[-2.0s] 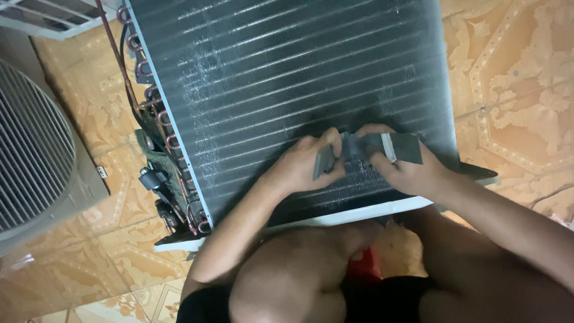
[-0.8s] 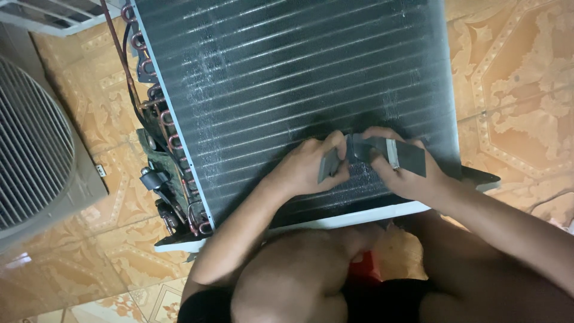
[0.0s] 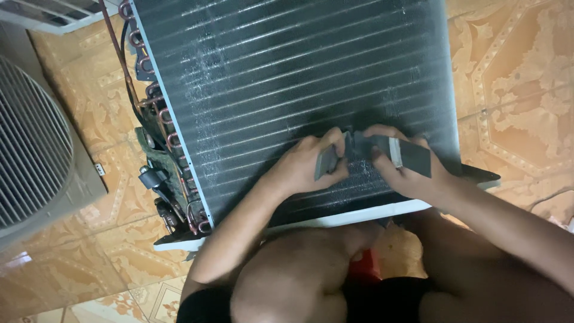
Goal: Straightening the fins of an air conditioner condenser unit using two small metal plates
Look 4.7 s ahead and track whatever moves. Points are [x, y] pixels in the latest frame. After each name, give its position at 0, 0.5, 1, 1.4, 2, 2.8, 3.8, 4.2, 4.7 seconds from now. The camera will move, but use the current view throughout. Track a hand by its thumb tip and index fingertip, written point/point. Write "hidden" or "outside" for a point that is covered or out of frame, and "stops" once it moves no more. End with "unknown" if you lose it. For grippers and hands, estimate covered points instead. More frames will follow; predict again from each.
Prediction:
right hand: [375, 145]/[363, 133] [375, 151]/[367, 143] [372, 151]/[363, 139] [371, 158]/[364, 141] [372, 156]/[363, 137] [375, 149]/[366, 136] [369, 144]/[361, 136] [365, 148]/[362, 143] [369, 152]/[357, 139]

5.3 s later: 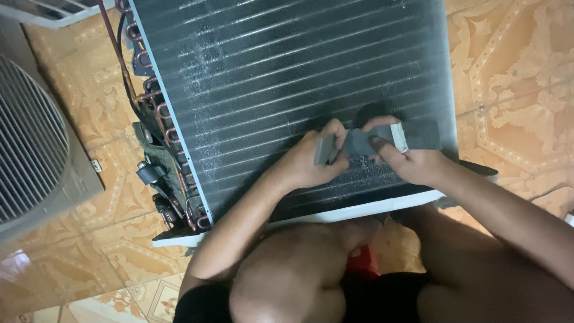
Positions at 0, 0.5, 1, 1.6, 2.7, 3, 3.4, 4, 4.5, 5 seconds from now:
left hand: [347, 158]/[341, 147] [348, 155]/[340, 146] [348, 156]/[339, 145] [348, 155]/[340, 146] [347, 157]/[343, 146] [347, 157]/[343, 146] [346, 153]/[342, 144] [348, 151]/[342, 143] [352, 160]/[344, 146] [350, 171]/[344, 152]

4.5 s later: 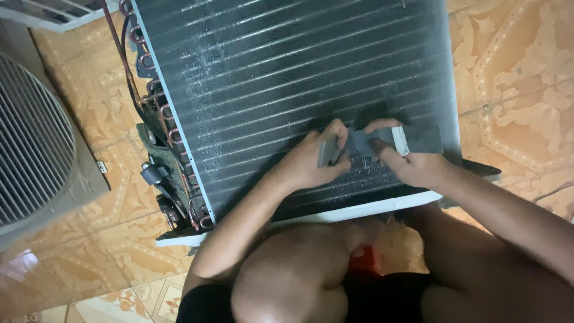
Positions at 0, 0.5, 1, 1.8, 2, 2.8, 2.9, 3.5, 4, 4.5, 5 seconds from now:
gray metal plate with white band: [397, 141] [397, 141] [398, 140] [395, 145] [409, 141] [401, 151] [401, 150] [403, 141] [403, 139] [411, 132] [399, 143]
left hand: [351, 161]/[343, 147] [350, 171]/[344, 153] [350, 180]/[345, 161] [342, 156]/[333, 148] [342, 156]/[336, 149] [343, 158]/[337, 152] [342, 160]/[338, 150] [343, 159]/[336, 149] [343, 151]/[337, 143] [352, 173]/[347, 147] [351, 167]/[345, 148]
right hand: [374, 134]/[370, 137] [372, 141]/[362, 132] [373, 140]/[366, 132] [374, 156]/[370, 138] [384, 152]/[380, 131] [383, 156]/[370, 136] [383, 151]/[366, 133] [377, 152]/[375, 128] [377, 150]/[370, 131] [378, 145]/[371, 128] [374, 152]/[369, 132]

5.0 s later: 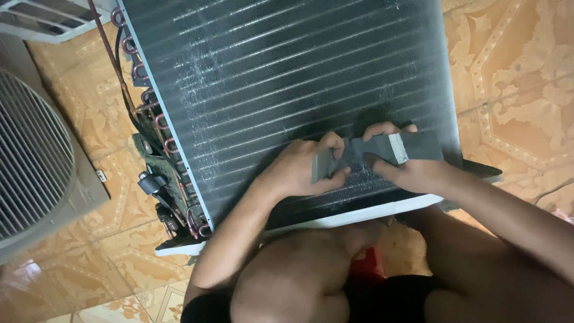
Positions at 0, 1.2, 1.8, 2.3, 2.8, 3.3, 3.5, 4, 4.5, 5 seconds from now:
plain gray metal plate: [328, 162] [331, 168] [329, 168] [330, 166] [330, 163] [325, 160] [326, 160] [320, 132] [323, 137] [327, 156]
gray metal plate with white band: [396, 148] [396, 146] [395, 151] [394, 150] [396, 148] [398, 151] [399, 153] [396, 158] [379, 136] [407, 132]
left hand: [348, 174]/[341, 154] [348, 186]/[342, 163] [345, 187]/[342, 164] [346, 188]/[341, 164] [347, 180]/[342, 158] [341, 175]/[339, 158] [343, 175]/[339, 160] [328, 138]/[329, 128] [329, 133]/[342, 110] [348, 164]/[332, 143]
right hand: [371, 157]/[366, 137] [366, 156]/[364, 137] [367, 160]/[364, 138] [366, 159]/[365, 141] [364, 163]/[363, 140] [366, 161]/[359, 145] [371, 167]/[364, 144] [388, 140]/[372, 133] [394, 145]/[365, 111] [388, 131]/[384, 111]

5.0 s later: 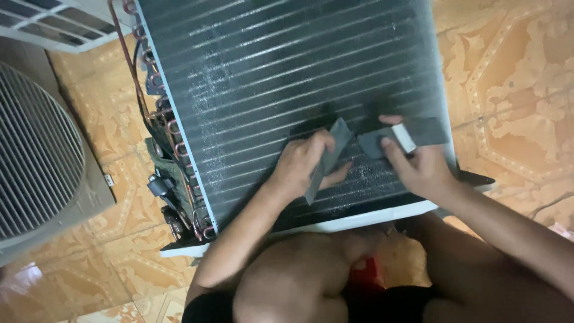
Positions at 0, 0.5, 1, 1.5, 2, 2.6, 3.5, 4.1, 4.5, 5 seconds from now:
plain gray metal plate: [327, 160] [333, 171] [336, 176] [333, 175] [318, 156] [321, 160] [294, 140] [290, 134] [284, 144] [230, 210]
gray metal plate with white band: [402, 138] [406, 150] [416, 162] [398, 164] [400, 158] [394, 152] [396, 154] [397, 159] [391, 158] [389, 154]
left hand: [347, 167]/[332, 147] [354, 177]/[341, 163] [358, 188]/[353, 168] [352, 188]/[352, 162] [343, 165]/[332, 144] [341, 169]/[334, 152] [323, 145]/[320, 127] [316, 136]/[312, 118] [310, 144]/[299, 130] [251, 197]/[235, 197]
right hand: [385, 137]/[380, 118] [384, 150]/[391, 130] [394, 161]/[398, 147] [377, 170]/[380, 150] [375, 177]/[366, 142] [367, 175]/[362, 147] [369, 180]/[363, 143] [367, 188]/[358, 147] [367, 180]/[359, 147] [364, 178]/[361, 149]

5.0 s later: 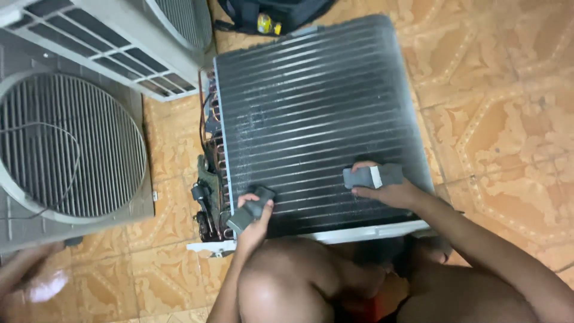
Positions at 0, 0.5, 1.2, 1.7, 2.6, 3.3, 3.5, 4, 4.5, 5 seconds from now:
plain gray metal plate: [250, 210] [260, 209] [257, 213] [255, 213] [228, 190] [318, 179] [316, 185] [304, 191] [325, 197] [308, 206]
gray metal plate with white band: [374, 177] [381, 172] [447, 150] [478, 131] [380, 176] [371, 149] [376, 166] [388, 194] [378, 180] [368, 192]
left hand: [267, 202]/[255, 201] [279, 203]/[269, 198] [275, 208]/[265, 206] [277, 211]/[268, 209] [250, 179]/[253, 179] [334, 171]/[331, 166] [315, 163]/[330, 181] [326, 197]/[314, 194] [316, 215]/[323, 197] [301, 208]/[308, 202]
right hand: [355, 193]/[354, 173] [365, 190]/[362, 175] [424, 164]/[419, 145] [468, 154]/[448, 132] [373, 183]/[400, 185] [360, 146]/[365, 129] [364, 170]/[382, 159] [394, 190]/[404, 185] [395, 180]/[384, 172] [375, 194]/[374, 192]

